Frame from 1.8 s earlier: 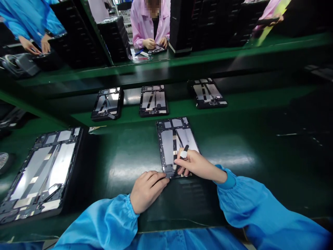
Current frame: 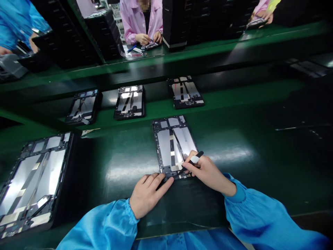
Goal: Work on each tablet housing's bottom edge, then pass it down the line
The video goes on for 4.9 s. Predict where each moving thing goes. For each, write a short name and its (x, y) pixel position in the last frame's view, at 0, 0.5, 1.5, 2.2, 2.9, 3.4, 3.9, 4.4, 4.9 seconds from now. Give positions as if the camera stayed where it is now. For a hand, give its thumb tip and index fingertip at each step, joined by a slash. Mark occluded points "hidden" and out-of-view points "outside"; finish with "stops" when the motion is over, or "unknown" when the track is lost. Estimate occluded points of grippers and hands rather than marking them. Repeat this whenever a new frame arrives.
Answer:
open tablet housing with silver panels: (174, 146) (175, 145) (134, 106) (161, 84) stops
open tablet housing with silver panels: (130, 101) (130, 101) (130, 101) (130, 101) (116, 98) (175, 147) (177, 148) stops
black tweezers: (191, 162) (193, 162) (189, 155) (182, 156) (187, 149) (212, 157) (218, 164) (184, 180) (181, 180)
left hand: (161, 186)/(172, 178) (170, 185)/(176, 177) (122, 122)/(115, 116) (135, 96)/(132, 97) (100, 104)/(99, 105) (154, 152)/(151, 143) (163, 179)/(160, 163) (169, 177)/(168, 179) (160, 185)/(168, 177)
right hand: (181, 162)/(185, 167) (183, 162)/(188, 168) (186, 151)/(186, 157) (180, 151)/(178, 156) (185, 144)/(174, 144) (204, 151)/(199, 138) (204, 170)/(203, 154) (173, 175)/(166, 171) (175, 175)/(165, 168)

